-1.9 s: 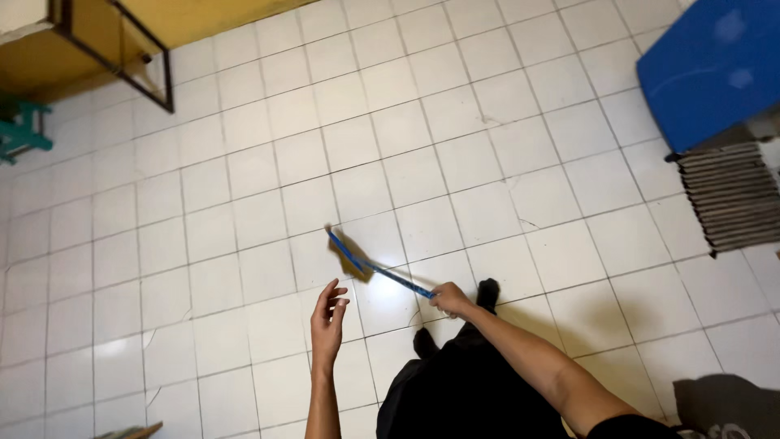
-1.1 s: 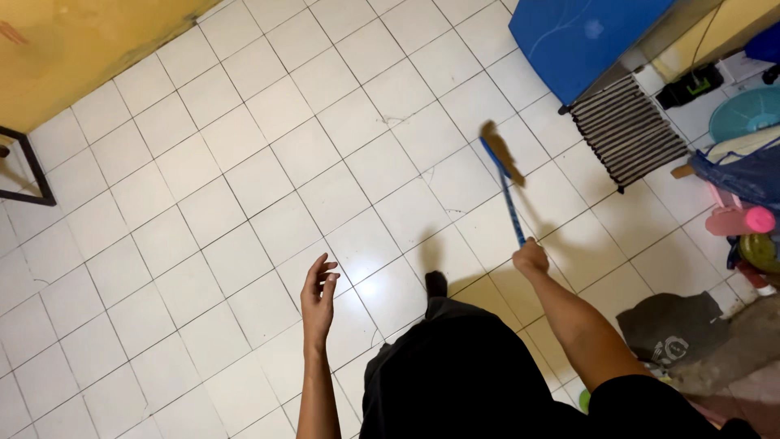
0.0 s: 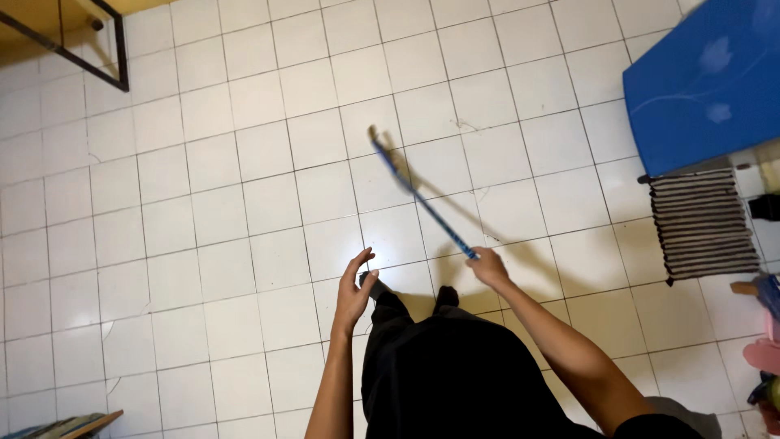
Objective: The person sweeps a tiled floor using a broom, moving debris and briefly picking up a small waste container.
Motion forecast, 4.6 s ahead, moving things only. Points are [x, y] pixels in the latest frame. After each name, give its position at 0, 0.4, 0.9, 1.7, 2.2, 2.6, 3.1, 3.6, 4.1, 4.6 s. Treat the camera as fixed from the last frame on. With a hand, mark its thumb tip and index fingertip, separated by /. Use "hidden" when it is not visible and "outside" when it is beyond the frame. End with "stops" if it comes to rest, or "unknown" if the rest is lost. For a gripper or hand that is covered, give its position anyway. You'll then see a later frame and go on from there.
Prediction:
blue-handled broom with tan bristles: [417, 196] [462, 171] [354, 206] [303, 162] [339, 176] [277, 196] [364, 123] [514, 128] [502, 97] [384, 115]
left hand: [376, 270]/[370, 249] [327, 257]/[322, 237] [268, 259]/[263, 242] [227, 247]/[226, 232] [210, 258]/[209, 244] [219, 248]/[220, 234] [271, 198]/[275, 183] [324, 154]/[331, 152] [357, 92]/[359, 85] [359, 108]/[357, 98]
right hand: [468, 262]/[470, 255] [478, 228]/[481, 225] [380, 246]/[383, 249] [358, 229]/[364, 216] [352, 214]/[359, 213] [322, 225]/[327, 222] [398, 213]/[402, 217] [492, 192]/[493, 203] [506, 138]/[508, 144] [424, 141]/[428, 143]

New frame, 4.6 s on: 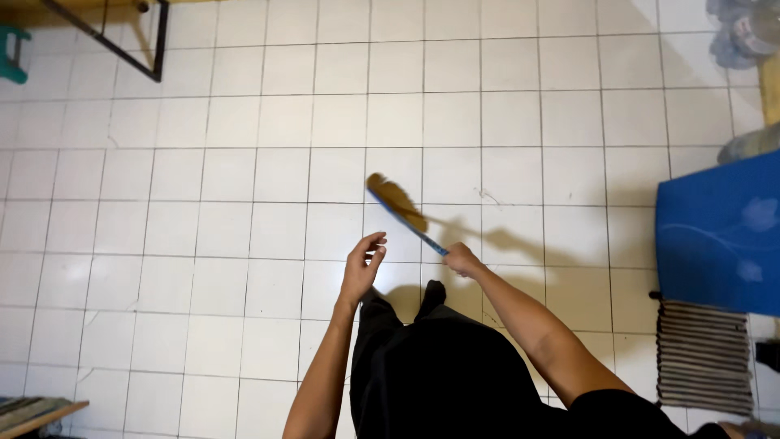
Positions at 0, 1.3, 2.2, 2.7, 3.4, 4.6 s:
blue-handled broom with tan bristles: [408, 223] [357, 198] [400, 155] [498, 258] [385, 188] [645, 249]
left hand: [384, 249]/[384, 234] [314, 234]/[317, 223] [285, 218]/[290, 207] [300, 217]/[307, 207] [334, 201]/[340, 189] [485, 178]/[493, 170]
right hand: [444, 261]/[447, 264] [384, 239]/[387, 243] [406, 240]/[411, 243] [473, 295]/[476, 303] [413, 232]/[415, 241] [618, 281]/[625, 288]

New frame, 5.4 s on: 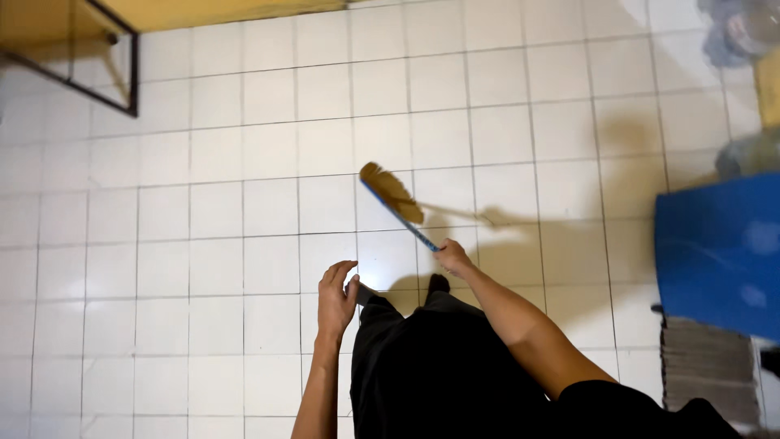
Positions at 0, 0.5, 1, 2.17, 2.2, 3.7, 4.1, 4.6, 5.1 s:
blue-handled broom with tan bristles: [400, 215] [343, 173] [350, 194] [302, 160] [314, 155] [377, 132] [471, 75] [426, 105] [260, 167]
left hand: [354, 276]/[356, 265] [277, 282]/[275, 269] [211, 296]/[209, 284] [222, 250]/[224, 238] [228, 245]/[230, 233] [365, 130]/[367, 119] [364, 127]/[368, 119] [295, 139]/[296, 129] [213, 148]/[210, 137]
right hand: [434, 253]/[439, 251] [400, 224]/[407, 219] [371, 231]/[378, 224] [342, 233]/[351, 229] [350, 231]/[359, 227] [433, 178]/[433, 179] [489, 161]/[491, 157] [443, 145]/[448, 153] [313, 176]/[319, 178]

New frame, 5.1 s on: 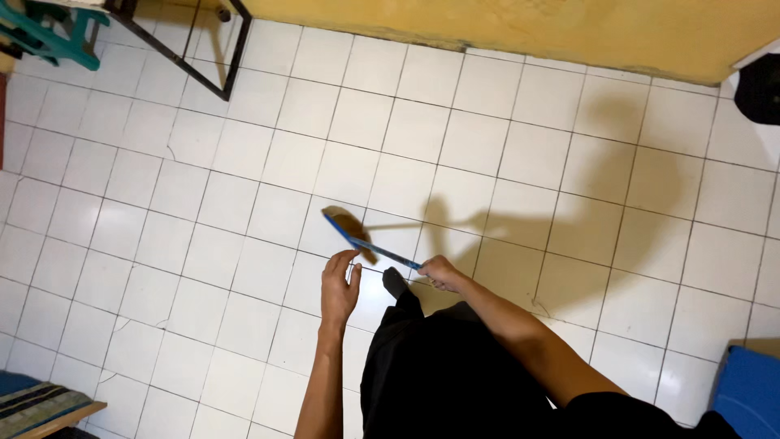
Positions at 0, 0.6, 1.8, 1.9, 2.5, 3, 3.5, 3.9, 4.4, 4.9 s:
blue-handled broom with tan bristles: [368, 246] [415, 157] [361, 152] [401, 145] [651, 218] [691, 252] [556, 192] [571, 144] [629, 134] [452, 148]
left hand: [358, 264]/[358, 252] [300, 256]/[300, 245] [318, 221]/[321, 210] [336, 215]/[339, 203] [490, 188]/[498, 179] [563, 197]/[569, 188] [564, 206]/[567, 195] [549, 193]/[550, 183] [498, 162]/[501, 151] [409, 146]/[410, 134]
right hand: [419, 272]/[423, 275] [436, 219]/[441, 214] [411, 238]/[413, 227] [433, 236]/[438, 222] [601, 283]/[606, 284] [670, 293]/[670, 302] [575, 249]/[572, 250] [602, 244]/[597, 251] [627, 208]/[634, 205] [490, 188]/[488, 184]

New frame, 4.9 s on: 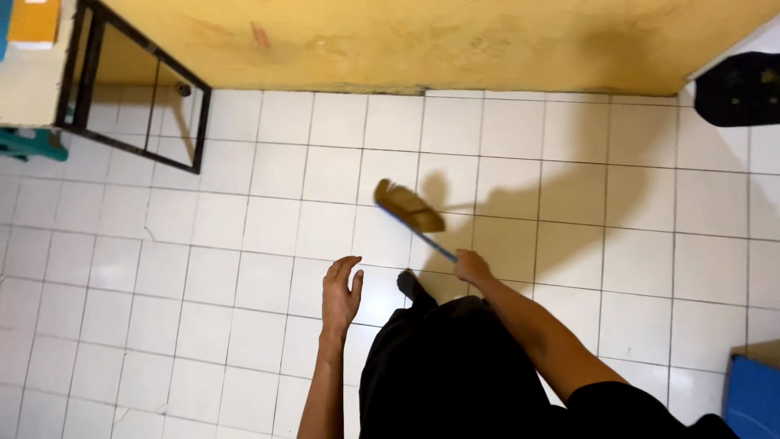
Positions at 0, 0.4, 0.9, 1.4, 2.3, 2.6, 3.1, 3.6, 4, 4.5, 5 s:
blue-handled broom with tan bristles: [414, 229] [342, 225] [429, 152] [362, 186] [426, 150] [574, 162] [719, 230] [580, 195] [594, 154] outside outside
left hand: [360, 271]/[360, 258] [319, 273]/[318, 261] [305, 268]/[303, 256] [282, 283]/[277, 274] [371, 215]/[373, 204] [450, 191]/[454, 180] [570, 181]/[574, 170] [595, 178]/[598, 168] [620, 152]/[626, 142] [659, 130]/[667, 121] [726, 120]/[732, 109]
right hand: [458, 267]/[455, 261] [424, 263]/[425, 259] [468, 207]/[471, 205] [398, 218]/[403, 215] [484, 239]/[489, 227] [576, 260]/[585, 252] [705, 279]/[706, 281] [606, 252]/[604, 249] [623, 238]/[626, 229] [733, 268]/[750, 269] [778, 239]/[772, 248]

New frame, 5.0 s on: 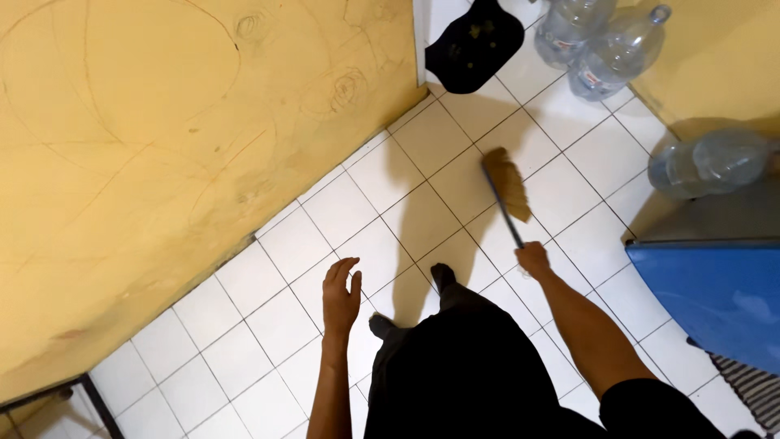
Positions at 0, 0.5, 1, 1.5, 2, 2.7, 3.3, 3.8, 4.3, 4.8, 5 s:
blue-handled broom with tan bristles: [503, 207] [395, 232] [474, 149] [408, 189] [321, 232] [383, 114] [264, 235] [241, 229] [227, 344] [199, 323] [230, 261]
left hand: [359, 273]/[357, 260] [371, 261]/[368, 250] [365, 252]/[362, 240] [291, 265]/[287, 254] [256, 242]/[252, 230] [240, 231]/[236, 224] [243, 300]/[235, 297] [203, 363]/[195, 359] outside/[162, 437] [150, 425]/[145, 416] [145, 390]/[142, 380]
right hand: [512, 248]/[515, 254] [457, 255]/[454, 250] [499, 218]/[505, 212] [439, 218]/[443, 222] [393, 228]/[391, 222] [410, 131]/[415, 130] [312, 212]/[315, 215] [295, 220]/[300, 218] [270, 325]/[276, 323] [267, 306]/[273, 307] [289, 268]/[292, 268]

